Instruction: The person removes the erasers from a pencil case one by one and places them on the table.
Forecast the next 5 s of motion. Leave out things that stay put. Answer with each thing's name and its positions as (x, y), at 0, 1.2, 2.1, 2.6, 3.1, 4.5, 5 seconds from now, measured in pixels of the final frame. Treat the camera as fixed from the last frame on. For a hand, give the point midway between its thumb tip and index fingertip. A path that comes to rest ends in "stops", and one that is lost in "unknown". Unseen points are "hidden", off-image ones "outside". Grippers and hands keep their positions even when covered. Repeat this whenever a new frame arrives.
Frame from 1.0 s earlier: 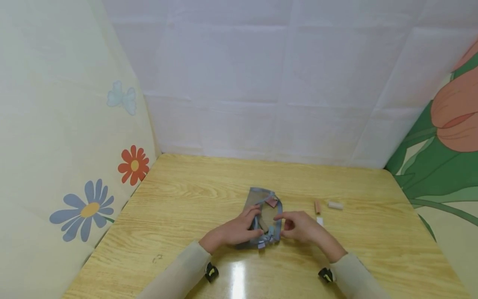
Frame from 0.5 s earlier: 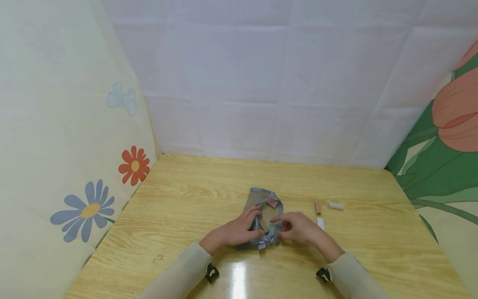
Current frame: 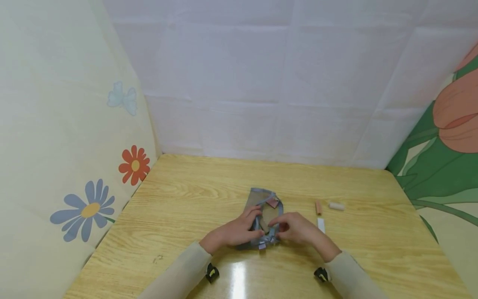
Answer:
light blue eraser: (272, 233) (274, 232) (281, 226) (288, 222) (295, 222) (313, 222) (319, 220)
right hand: (265, 232) (268, 231) (275, 226) (282, 224) (290, 223) (308, 225) (313, 221)

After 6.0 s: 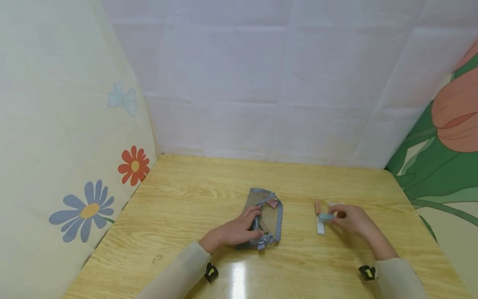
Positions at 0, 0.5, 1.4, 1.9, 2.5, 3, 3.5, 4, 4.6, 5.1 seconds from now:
light blue eraser: (326, 217) (330, 216) (335, 216) stops
right hand: (321, 219) (326, 217) (331, 217) (332, 217) (332, 217) (332, 218) (330, 215) (324, 213) (319, 212) (312, 211)

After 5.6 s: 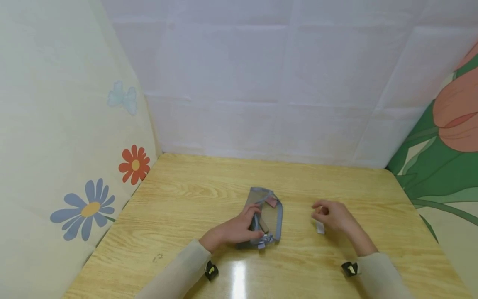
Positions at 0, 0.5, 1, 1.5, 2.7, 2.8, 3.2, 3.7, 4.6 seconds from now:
right hand: (304, 212) (291, 214) (283, 213) (275, 214) (261, 225) (260, 227) (259, 228) (263, 229) (266, 225)

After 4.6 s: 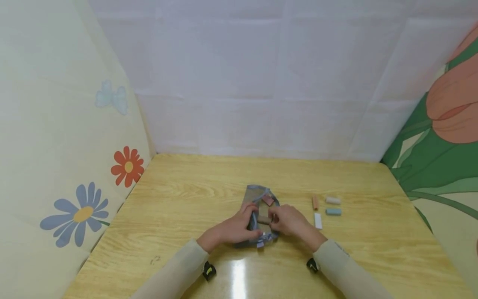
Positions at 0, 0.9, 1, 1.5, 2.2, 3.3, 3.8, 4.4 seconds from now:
brown eraser: (264, 220) (281, 213) (283, 213) (289, 212) (302, 212) (323, 213) (329, 214) (334, 216)
right hand: (263, 223) (278, 216) (280, 217) (287, 215) (299, 215) (319, 217) (326, 217) (330, 218)

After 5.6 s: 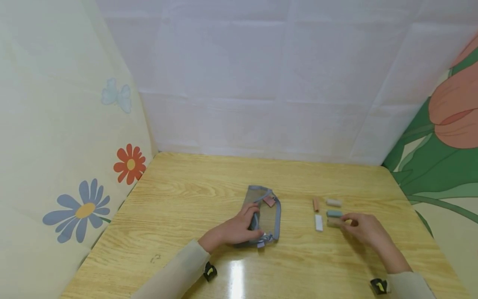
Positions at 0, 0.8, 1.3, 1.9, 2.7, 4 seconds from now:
right hand: (333, 223) (333, 224) (333, 224) (332, 222) (319, 216) (294, 213)

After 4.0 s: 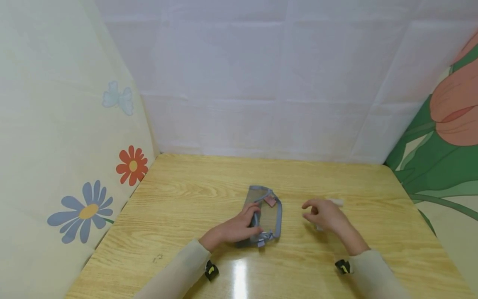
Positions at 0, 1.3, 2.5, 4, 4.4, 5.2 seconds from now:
pink eraser: (270, 201) (270, 201) (271, 201) (273, 205) (275, 208) (284, 212)
right hand: (295, 213) (276, 209) (266, 205) (270, 211) (273, 213) (280, 216)

